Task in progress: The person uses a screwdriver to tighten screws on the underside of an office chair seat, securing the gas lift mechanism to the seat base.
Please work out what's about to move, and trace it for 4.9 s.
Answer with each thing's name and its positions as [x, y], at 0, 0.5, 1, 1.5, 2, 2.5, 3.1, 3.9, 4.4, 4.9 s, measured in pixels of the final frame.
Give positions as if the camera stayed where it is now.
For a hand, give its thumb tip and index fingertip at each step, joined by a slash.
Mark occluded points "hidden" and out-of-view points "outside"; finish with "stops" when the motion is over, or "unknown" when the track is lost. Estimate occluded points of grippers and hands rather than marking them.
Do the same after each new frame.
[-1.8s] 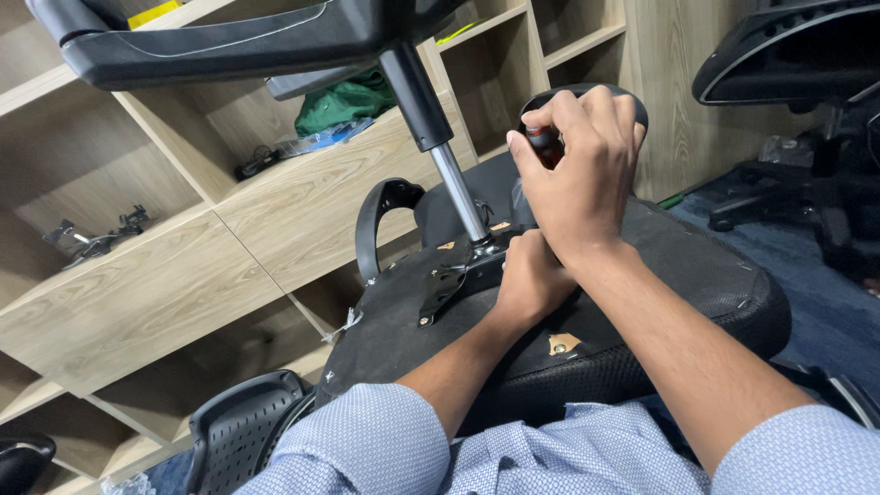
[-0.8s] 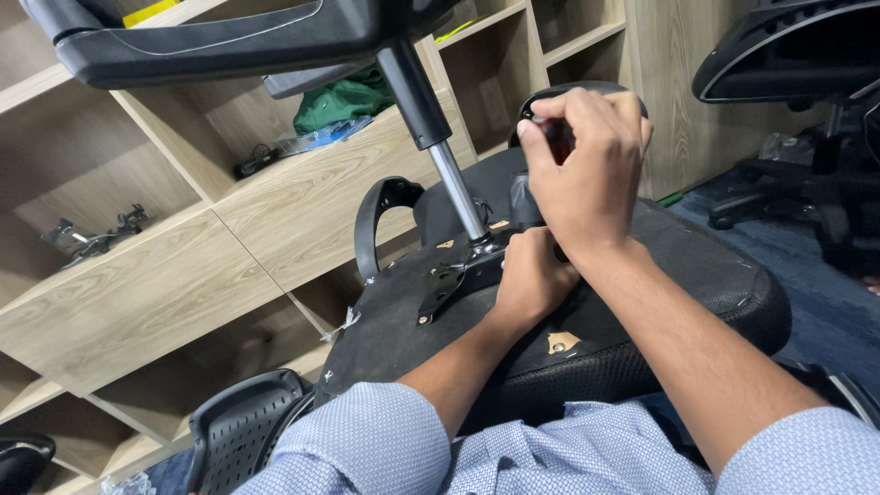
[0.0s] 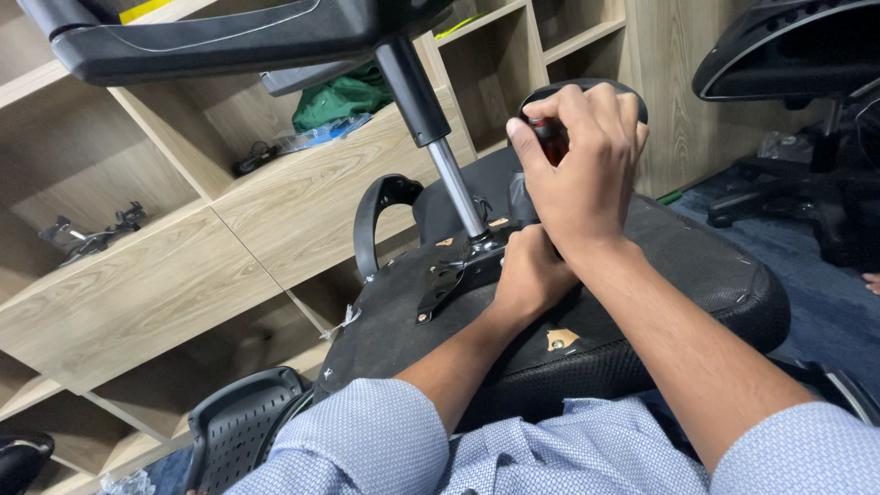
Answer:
right hand: [517, 128]/[536, 124] [505, 142]/[520, 125] [514, 135]/[526, 126] [512, 137]/[529, 126] [512, 125]/[525, 118] [519, 124]/[527, 116] [523, 125]/[535, 120] [522, 130]/[547, 126] [524, 127]/[547, 126] [527, 122]/[548, 120]

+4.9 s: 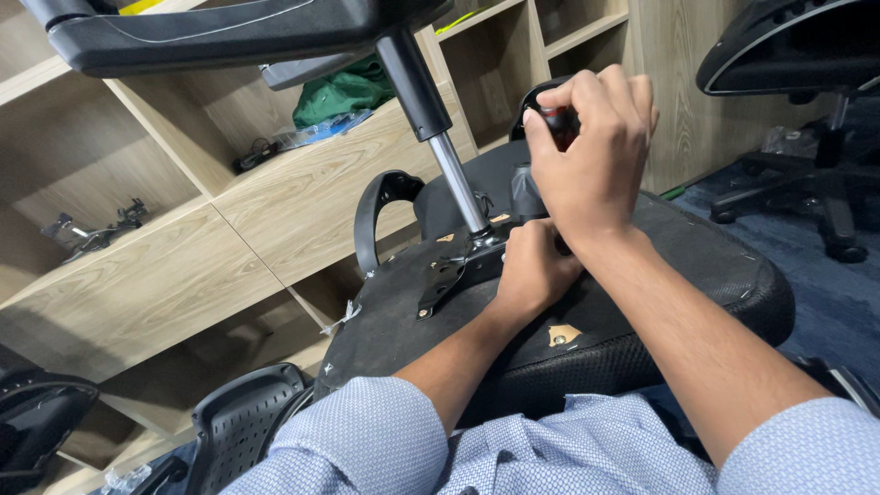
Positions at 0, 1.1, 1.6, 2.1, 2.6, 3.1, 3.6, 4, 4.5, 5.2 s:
red and black screwdriver: [560, 127] [552, 131] [552, 131] [556, 133] [557, 135] [552, 136] [535, 139] [544, 135] [549, 133] [555, 127]
right hand: [530, 115]/[551, 113] [521, 117]/[539, 114] [522, 120]/[534, 117] [525, 116]/[529, 110] [529, 121]/[532, 113] [525, 117]/[529, 121] [505, 130]/[523, 125] [510, 123]/[529, 126] [521, 121]/[534, 112] [530, 121]/[550, 120]

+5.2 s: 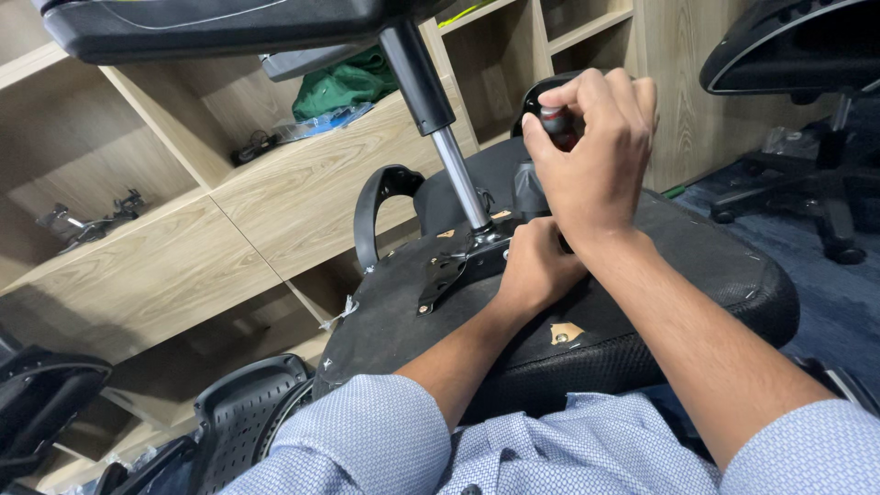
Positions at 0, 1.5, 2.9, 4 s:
right hand: [533, 119]/[554, 118] [531, 120]/[538, 113] [520, 122]/[539, 117] [516, 124]/[534, 124]

